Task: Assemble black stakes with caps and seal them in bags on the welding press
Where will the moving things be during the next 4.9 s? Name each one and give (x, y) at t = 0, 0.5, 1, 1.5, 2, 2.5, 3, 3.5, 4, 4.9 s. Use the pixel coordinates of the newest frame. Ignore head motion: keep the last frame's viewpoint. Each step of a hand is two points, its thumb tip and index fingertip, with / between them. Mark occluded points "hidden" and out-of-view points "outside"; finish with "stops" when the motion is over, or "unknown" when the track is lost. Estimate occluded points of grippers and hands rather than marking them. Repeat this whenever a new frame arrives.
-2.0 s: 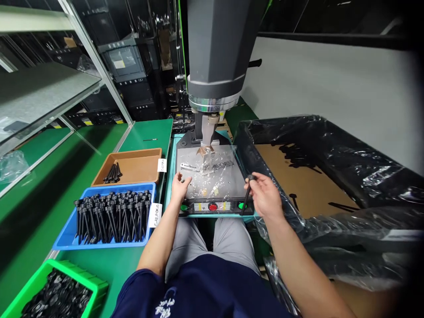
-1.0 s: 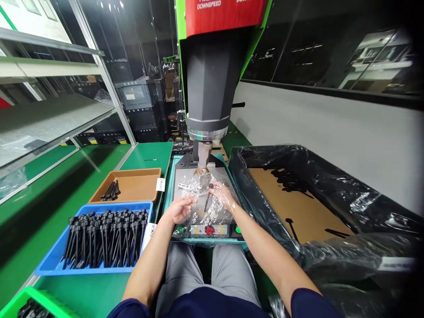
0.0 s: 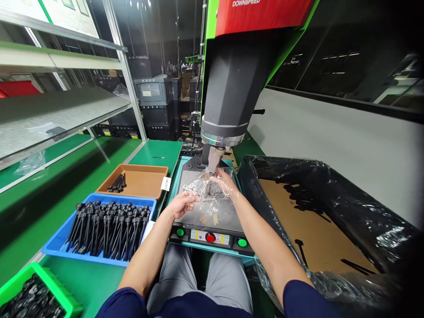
clear plastic sheet: (207, 196) (206, 195) (211, 195) (212, 198) (211, 200) stops
left hand: (197, 198)/(195, 195) (196, 197)/(195, 195) (198, 195)/(195, 191) (197, 197)/(194, 194) (195, 198)/(191, 195) (195, 199)/(192, 196) (193, 199)/(189, 195) (176, 227)/(170, 215) (179, 230)/(172, 219) (178, 229)/(172, 218)
right hand: (210, 177)/(209, 171) (209, 175)/(210, 174) (219, 180)/(221, 181) (234, 191)/(234, 194) (232, 197)/(234, 197) (232, 198)/(233, 199) (234, 202)/(236, 201) (245, 232)/(250, 224) (242, 241)/(251, 228) (243, 240)/(251, 228)

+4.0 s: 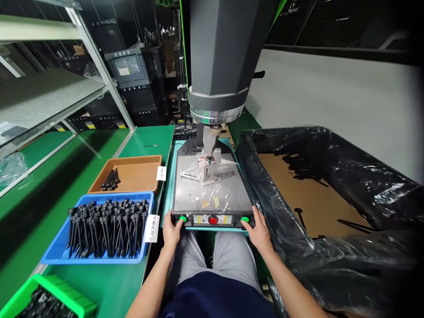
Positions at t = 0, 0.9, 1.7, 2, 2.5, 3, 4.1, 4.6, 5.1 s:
clear plastic sheet: (212, 185) (212, 185) (211, 187) (211, 190) (212, 227) (213, 255) stops
left hand: (181, 219)/(173, 209) (181, 218)/(173, 207) (194, 193)/(188, 185) (193, 199)/(188, 192) (193, 220)/(188, 210) (192, 237)/(188, 228) (189, 239)/(183, 232) (189, 244)/(188, 237) (195, 257)/(195, 251)
right hand: (244, 219)/(253, 205) (245, 218)/(252, 205) (229, 191)/(232, 184) (232, 199)/(234, 193) (234, 221)/(236, 215) (235, 242)/(236, 237) (285, 230)/(289, 220) (300, 209)/(301, 203) (208, 161)/(205, 158)

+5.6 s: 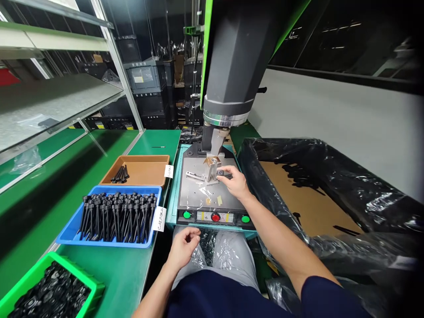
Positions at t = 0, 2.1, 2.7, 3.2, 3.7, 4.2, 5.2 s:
small black cap: hidden hidden hidden (114, 240) (191, 221) (214, 220) (212, 222)

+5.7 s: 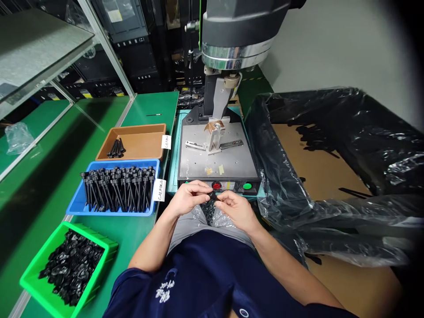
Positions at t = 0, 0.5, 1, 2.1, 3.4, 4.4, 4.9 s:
clear plastic sheet: (211, 217) (211, 217) (211, 217) (211, 217) (214, 140) (212, 148) (213, 153)
black plastic stake: (212, 205) (223, 163) (215, 135) stops
small black cap: (213, 195) (225, 146) (219, 123) stops
left hand: (211, 199)/(213, 191) (203, 192)/(203, 187) (200, 203)/(201, 201) (190, 172)/(192, 168) (191, 122)/(185, 122) (190, 111)/(187, 113) unknown
right hand: (215, 202)/(217, 199) (226, 151)/(228, 146) (216, 127)/(217, 123) (239, 166)/(240, 162) (233, 115)/(240, 110) (230, 111)/(236, 109) unknown

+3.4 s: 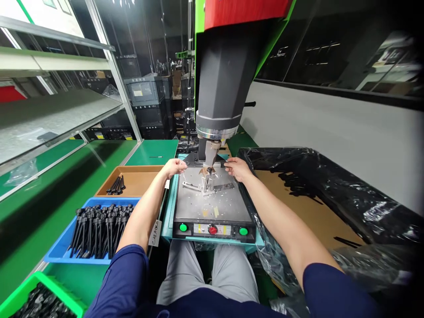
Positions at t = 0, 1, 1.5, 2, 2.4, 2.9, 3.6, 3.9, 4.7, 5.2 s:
clear plastic sheet: (208, 184) (208, 189) (209, 195) (210, 200) (210, 200) (210, 200) (210, 200) (210, 202) (211, 245) (210, 265)
left hand: (189, 167)/(184, 166) (189, 157)/(186, 158) unknown

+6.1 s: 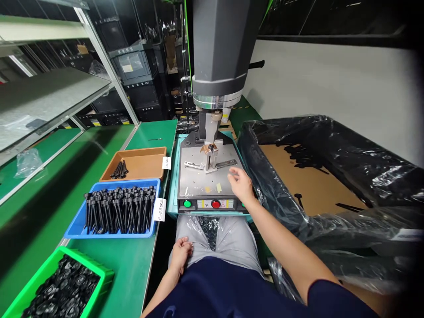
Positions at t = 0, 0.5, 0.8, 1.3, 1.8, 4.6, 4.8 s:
black plastic stake: (210, 156) (210, 156) (210, 156) (207, 189) (196, 202) hidden hidden
small black cap: (211, 147) (213, 146) (214, 146) (216, 176) (205, 193) hidden hidden
left hand: (194, 243)/(189, 239) (181, 237)/(177, 229) (187, 230)/(185, 224) (198, 206)/(197, 198) (201, 207)/(202, 206) (188, 236)/(191, 237) (131, 240)/(136, 238)

